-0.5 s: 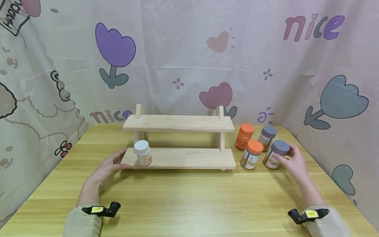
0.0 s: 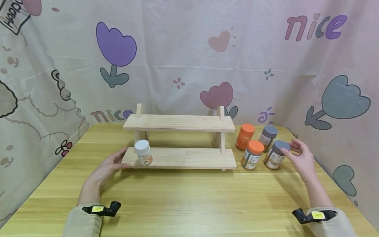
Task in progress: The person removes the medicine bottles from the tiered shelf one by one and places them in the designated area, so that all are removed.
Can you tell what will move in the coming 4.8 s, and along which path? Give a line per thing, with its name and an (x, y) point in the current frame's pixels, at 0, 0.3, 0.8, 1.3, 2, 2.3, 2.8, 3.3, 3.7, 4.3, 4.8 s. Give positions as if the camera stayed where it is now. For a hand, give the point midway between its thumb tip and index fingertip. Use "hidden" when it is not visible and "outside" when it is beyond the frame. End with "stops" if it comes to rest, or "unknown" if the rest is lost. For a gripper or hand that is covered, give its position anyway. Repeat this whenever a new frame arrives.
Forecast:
small white medicine bottle: (143, 153) (143, 153) (143, 153) (143, 153) (143, 153) (143, 153) (143, 153) (143, 152) (147, 152) (159, 154) (181, 157)
right hand: (287, 145) (289, 137) (269, 127) (230, 129) (175, 139) (157, 146) (143, 150) (135, 151) (138, 151) (151, 152) (175, 155)

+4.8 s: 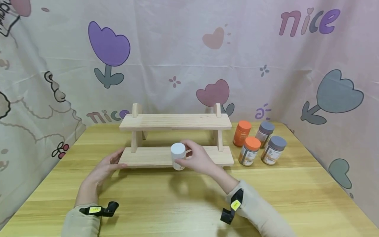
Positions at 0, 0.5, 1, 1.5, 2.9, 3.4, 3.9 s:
small white medicine bottle: (178, 156) (203, 154) (224, 154) (249, 145) (299, 141) (293, 149) (291, 151)
right hand: (172, 154) (197, 153) (220, 152) (247, 142) (301, 139) (295, 146) (294, 149)

